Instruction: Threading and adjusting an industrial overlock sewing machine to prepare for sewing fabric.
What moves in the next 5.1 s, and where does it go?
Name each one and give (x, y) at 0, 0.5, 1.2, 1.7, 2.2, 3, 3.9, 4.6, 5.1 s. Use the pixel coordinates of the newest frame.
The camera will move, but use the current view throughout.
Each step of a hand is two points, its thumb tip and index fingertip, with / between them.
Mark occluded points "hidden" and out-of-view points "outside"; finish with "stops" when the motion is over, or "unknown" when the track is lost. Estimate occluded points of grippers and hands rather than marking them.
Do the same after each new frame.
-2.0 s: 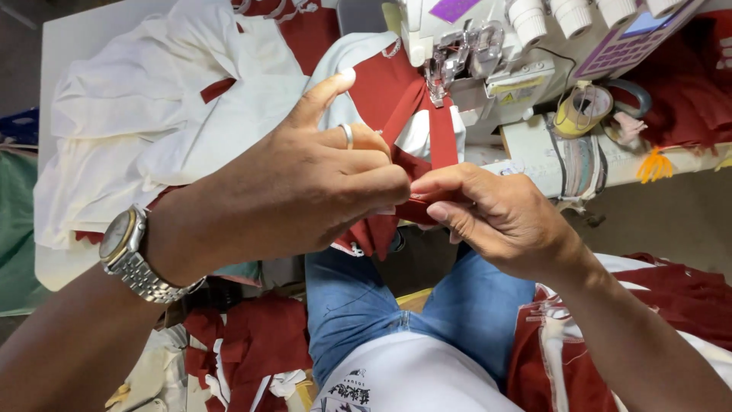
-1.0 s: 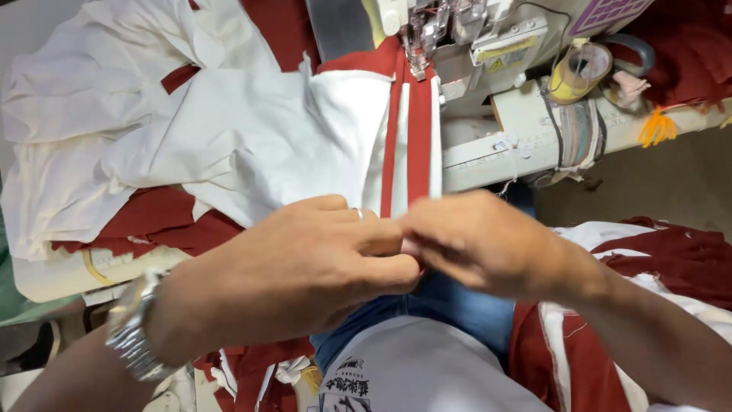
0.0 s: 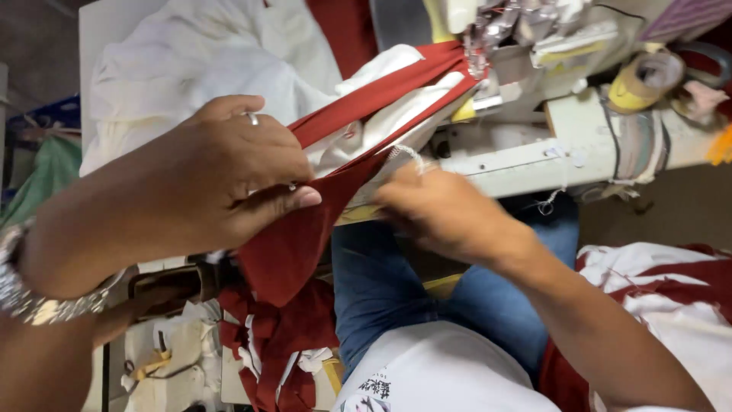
white and red shirt: (343, 149) (367, 130) (358, 130) (402, 137) (419, 125) (390, 129) (374, 138) (364, 149) (364, 140)
red fabric collar band: (366, 126) (404, 145) (408, 153) (485, 132) (487, 125) (492, 148) (486, 141) (472, 143) (470, 127)
left hand: (316, 214)/(295, 217) (320, 207)/(311, 222) (356, 269)/(334, 275) (415, 146)/(422, 148) (417, 123)/(424, 127) (502, 221)/(496, 227) (470, 213)/(482, 221) (495, 190)/(494, 211) (495, 185)/(486, 181)
right hand: (377, 220)/(379, 212) (377, 214)/(379, 208) (439, 154)/(457, 156) (492, 189)/(481, 194) (491, 181)/(483, 179) (503, 151)/(510, 132) (515, 109)/(470, 88) (440, 210)/(426, 196) (445, 201)/(436, 183)

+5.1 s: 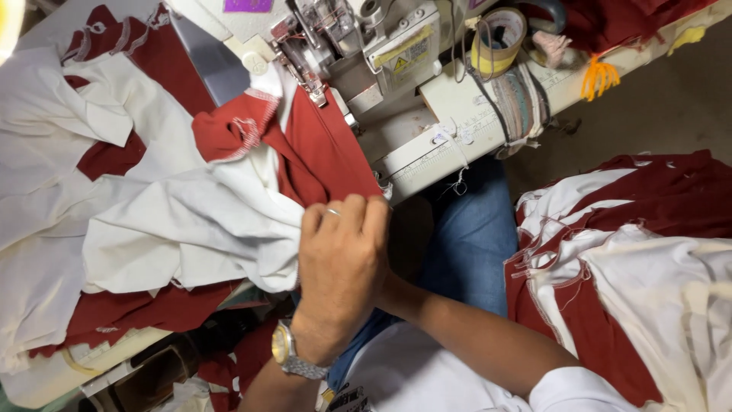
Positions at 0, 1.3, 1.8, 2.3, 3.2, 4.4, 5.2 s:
white and red shirt: (240, 206) (200, 223) (235, 228) (215, 276) (286, 222) (214, 227) (222, 220)
red fabric collar band: (349, 149) (327, 212) (252, 214) (278, 256) (363, 156) (237, 194) (263, 208)
left hand: (385, 209)/(376, 207) (317, 401)/(317, 384) (178, 309)/(159, 338) outside (285, 166)/(297, 147) (167, 263)/(165, 268) (220, 283)/(213, 298)
right hand: (360, 224)/(346, 207) (315, 245)/(377, 225) (302, 291)/(296, 277) (318, 244)/(317, 222) (391, 212)/(382, 219) (318, 196)/(318, 197) (311, 244)/(310, 229)

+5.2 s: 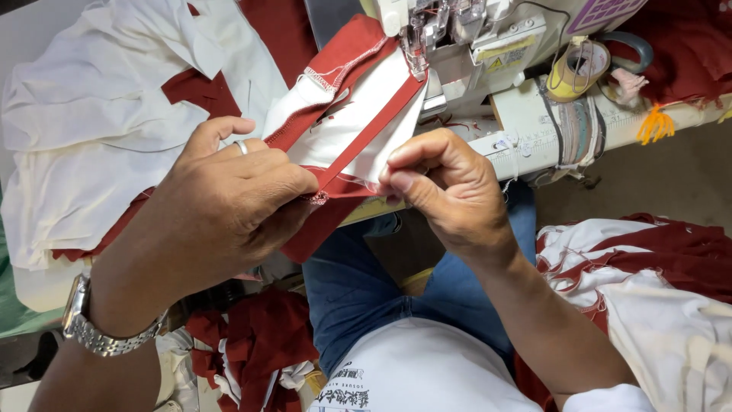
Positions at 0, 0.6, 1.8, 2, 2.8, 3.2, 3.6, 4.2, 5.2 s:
white and red shirt: (326, 137) (334, 129) (339, 132) (341, 134) (360, 144) (362, 124) (354, 122) (357, 108) (352, 109)
red fabric collar band: (366, 135) (369, 136) (360, 151) (368, 148) (439, 118) (437, 103) (434, 105) (434, 110) (432, 121)
left hand: (309, 192)/(300, 204) (310, 204)/(304, 209) (306, 216)/(306, 222) (308, 229)/(312, 225) (343, 147)/(315, 154) (360, 132)/(320, 140) (363, 106)/(352, 111) (386, 134)/(381, 132) (397, 153)/(388, 150)
right hand: (391, 183)/(395, 168) (379, 166)/(382, 146) (380, 155)/(387, 135) (390, 133)/(402, 125) (434, 175)/(424, 178) (429, 145)/(417, 149) (436, 155)/(425, 154) (430, 162)/(422, 154) (423, 179)/(419, 177)

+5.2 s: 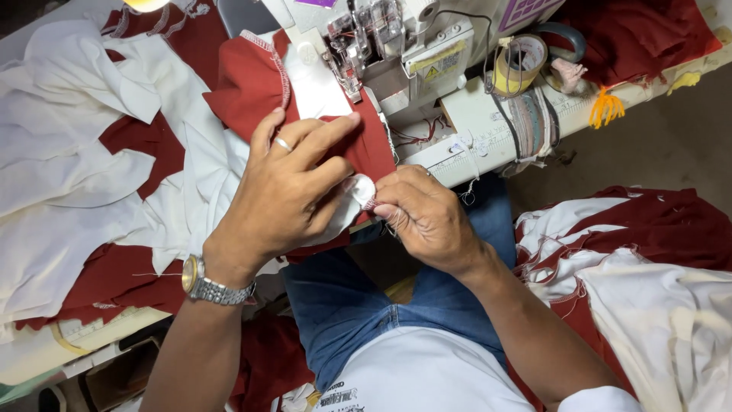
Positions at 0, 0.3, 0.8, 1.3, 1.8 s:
white and red shirt: (292, 143) (313, 123) (312, 133) (301, 165) (296, 147)
red fabric collar band: (377, 143) (374, 137) (385, 142) (385, 142) (375, 122)
left hand: (348, 180)/(338, 178) (357, 167)/(346, 170) (351, 169)/(343, 171) (320, 158)/(314, 132) (302, 154)/(307, 157)
right hand: (375, 206)/(373, 202) (347, 202)/(363, 210) (387, 198)/(384, 202) (391, 209)/(386, 205) (372, 178)/(370, 181)

